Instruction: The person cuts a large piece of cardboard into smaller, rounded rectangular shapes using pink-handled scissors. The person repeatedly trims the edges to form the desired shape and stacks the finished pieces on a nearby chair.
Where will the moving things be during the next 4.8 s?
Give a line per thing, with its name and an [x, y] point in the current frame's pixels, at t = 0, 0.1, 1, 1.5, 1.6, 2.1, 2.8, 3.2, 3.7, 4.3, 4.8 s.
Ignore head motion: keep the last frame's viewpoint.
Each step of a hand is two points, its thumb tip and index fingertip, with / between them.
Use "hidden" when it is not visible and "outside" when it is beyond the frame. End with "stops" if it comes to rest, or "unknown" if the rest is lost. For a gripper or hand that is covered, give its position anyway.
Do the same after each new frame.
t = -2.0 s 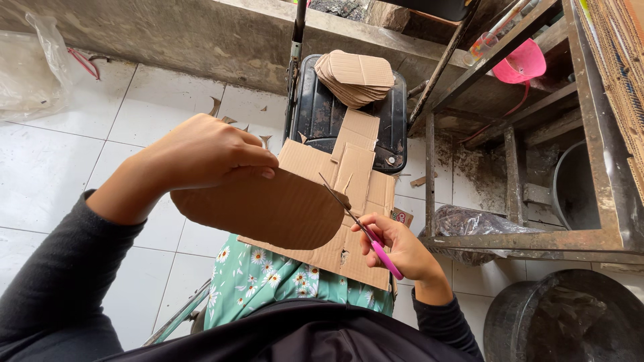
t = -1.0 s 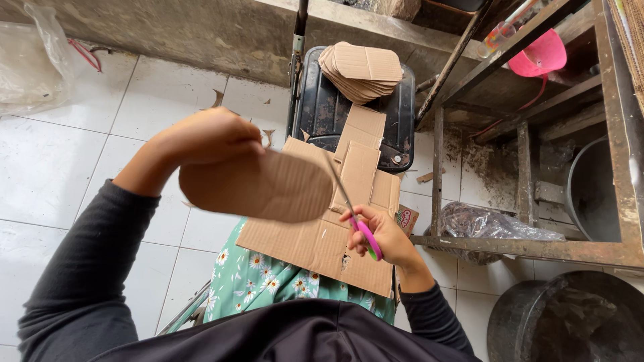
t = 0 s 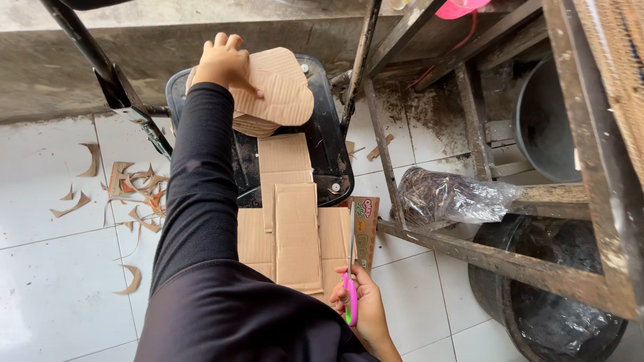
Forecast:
pink-handled scissors: [351, 269] [349, 265] [354, 226] [353, 240] [352, 240] [356, 240] [335, 238] [317, 244] [294, 236] [305, 227] [283, 221]
rounded cardboard piece: [267, 88] [272, 90] [341, 100] stops
narrow rectangular cardboard piece: [298, 237] [298, 237] [319, 204] [306, 235] [305, 240] [291, 245] [260, 204] [229, 234] [173, 254] [150, 230] [124, 226]
left hand: [262, 97]/[243, 51] [263, 97]/[243, 54] [306, 197]/[299, 191] [267, 220]/[268, 214] [264, 226]/[265, 219] [245, 221]/[250, 212] [304, 231]/[307, 213] [288, 211]/[287, 205] [260, 225]/[259, 221] [249, 236]/[250, 221] [229, 236]/[232, 220]
right hand: [340, 285]/[339, 269] [337, 280]/[337, 264] [338, 241]/[346, 229] [335, 262]/[340, 233] [333, 262]/[338, 234] [343, 266]/[342, 239] [316, 259]/[321, 235] [303, 265]/[304, 238] [282, 255]/[280, 231] [301, 253]/[293, 227] [277, 238]/[271, 222]

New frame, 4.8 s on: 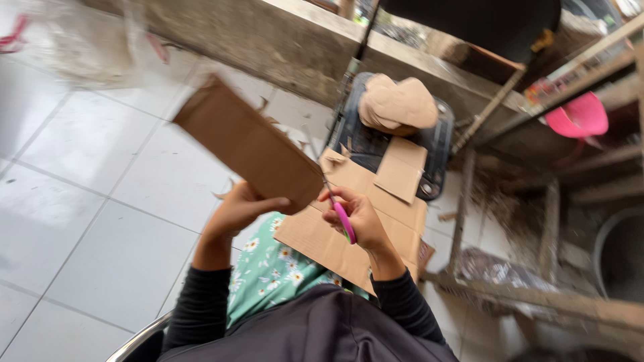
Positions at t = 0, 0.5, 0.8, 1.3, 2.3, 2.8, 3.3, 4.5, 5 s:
pink-handled scissors: [333, 199] [336, 181] [319, 195] [325, 207] [346, 221] [351, 221] [361, 198] [327, 188] [354, 185]
narrow rectangular cardboard piece: [250, 145] [281, 163] [261, 175] [283, 193] [271, 200] [270, 200] [315, 149] [221, 131] [248, 157]
left hand: [285, 199]/[289, 188] [267, 173]/[267, 160] [226, 153]/[241, 156] [251, 168]/[256, 168] [287, 169]/[284, 166] [304, 174]/[294, 172] [303, 196]/[285, 183] [260, 172]/[256, 163] [282, 177]/[281, 172]
right hand: [326, 212]/[321, 198] [313, 199]/[321, 181] [308, 218]/[316, 184] [312, 231]/[316, 199] [333, 247]/[336, 217] [337, 244]/[338, 216] [342, 218]/[344, 199] [316, 205]/[312, 191] [328, 202]/[336, 182]

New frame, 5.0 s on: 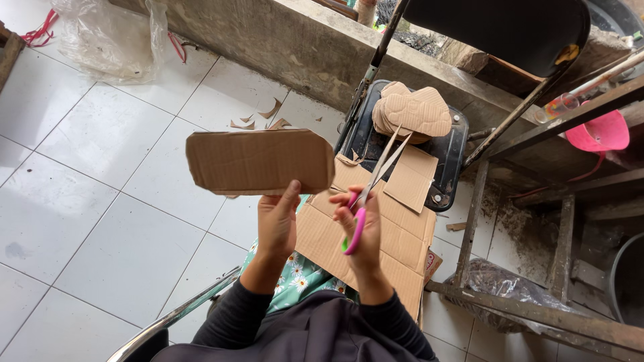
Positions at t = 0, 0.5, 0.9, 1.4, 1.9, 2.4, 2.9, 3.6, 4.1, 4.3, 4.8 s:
pink-handled scissors: [366, 193] [352, 210] [346, 214] [362, 212] [377, 212] [382, 218] [388, 223] [374, 207] [370, 216] [369, 216] [377, 215]
narrow rectangular cardboard piece: [260, 162] [298, 156] [316, 171] [333, 182] [335, 187] [326, 190] [310, 198] [305, 151] [294, 154] [295, 155] [302, 153]
left hand: [293, 182]/[292, 177] [274, 183]/[280, 169] [276, 185]/[285, 180] [296, 198]/[301, 190] [292, 199]/[296, 189] [278, 186]/[285, 178] [266, 183]/[282, 173] [311, 197]/[319, 187] [350, 197]/[347, 193] [348, 198]/[345, 196] [345, 211]/[345, 207]
right hand: [339, 210]/[347, 189] [331, 223]/[342, 193] [324, 233]/[340, 201] [339, 226]/[351, 199] [356, 232]/[362, 206] [366, 244]/[368, 213] [374, 250]/[376, 215] [357, 221]/[362, 203] [355, 236]/[355, 212] [352, 236]/[356, 212] [359, 239]/[366, 209]

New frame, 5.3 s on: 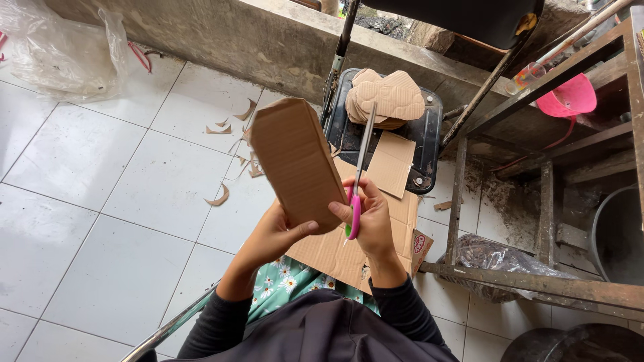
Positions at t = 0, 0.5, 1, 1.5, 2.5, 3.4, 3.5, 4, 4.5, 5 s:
pink-handled scissors: [357, 186] [327, 204] [330, 211] [347, 211] [328, 207] [345, 203] [344, 207] [331, 227] [324, 228] [320, 222]
narrow rectangular cardboard piece: [298, 166] [280, 196] [289, 202] [292, 204] [252, 209] [267, 166] [268, 166] [265, 174] [255, 177] [255, 181]
left hand: [308, 218]/[303, 190] [249, 177]/[255, 170] [258, 180]/[262, 173] [269, 178]/[271, 172] [262, 180]/[264, 173] [239, 170]/[231, 161] [240, 172]/[232, 163] [232, 174]/[229, 164] [225, 175]/[223, 164] [226, 183]/[219, 170]
right hand: [333, 206]/[341, 185] [312, 236]/[322, 195] [313, 240]/[321, 208] [335, 240]/[339, 207] [320, 236]/[319, 211] [327, 224]/[337, 192] [324, 231]/[336, 196] [317, 257]/[334, 228] [320, 251]/[328, 222] [307, 247]/[323, 213]

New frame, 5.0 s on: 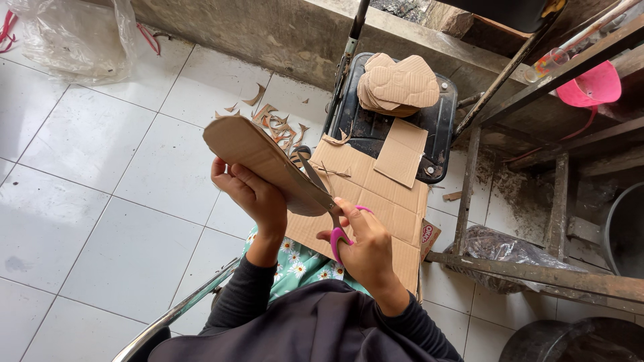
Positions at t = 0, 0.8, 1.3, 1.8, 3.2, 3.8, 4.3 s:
pink-handled scissors: [333, 208] [326, 199] [323, 190] [315, 180] [317, 175] [389, 161] [447, 205]
narrow rectangular cardboard piece: [268, 165] [266, 169] [273, 170] [281, 173] [284, 169] [307, 142] [407, 66]
left hand: [238, 166]/[231, 153] [239, 172]/[235, 157] [248, 173]/[237, 159] [256, 177]/[242, 163] [262, 179]/[248, 165] [276, 148]/[267, 140] [404, 56]/[407, 53]
right hand: [319, 233]/[337, 199] [316, 220]/[327, 194] [317, 213]/[327, 180] [305, 205]/[323, 172] [307, 199]/[324, 173] [379, 170]/[372, 161] [432, 207]/[434, 202]

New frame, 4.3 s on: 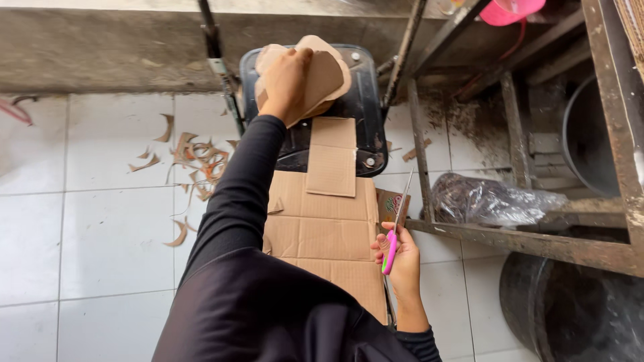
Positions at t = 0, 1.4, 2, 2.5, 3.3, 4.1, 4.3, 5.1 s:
pink-handled scissors: [395, 226] [413, 243] [412, 272] [352, 309] [349, 309] [321, 335] [326, 339] [333, 343]
narrow rectangular cardboard piece: [306, 82] [311, 182] stops
wide creased cardboard rectangle: [332, 156] [318, 251] [285, 269] [288, 288] [272, 281] [214, 264] [204, 289] [190, 282]
left hand: [306, 58]/[308, 53] [294, 288]/[289, 278] [254, 300]/[250, 287] [240, 304]/[238, 288] [201, 300]/[192, 284] [290, 304]/[293, 293] [291, 323]/[292, 311] [279, 314]/[276, 297]
right hand: [380, 234]/[382, 225] [366, 252]/[396, 242] [386, 286]/[395, 262] [334, 338]/[338, 296] [330, 332]/[335, 305] outside/[305, 331] outside/[307, 331] outside/[325, 311]

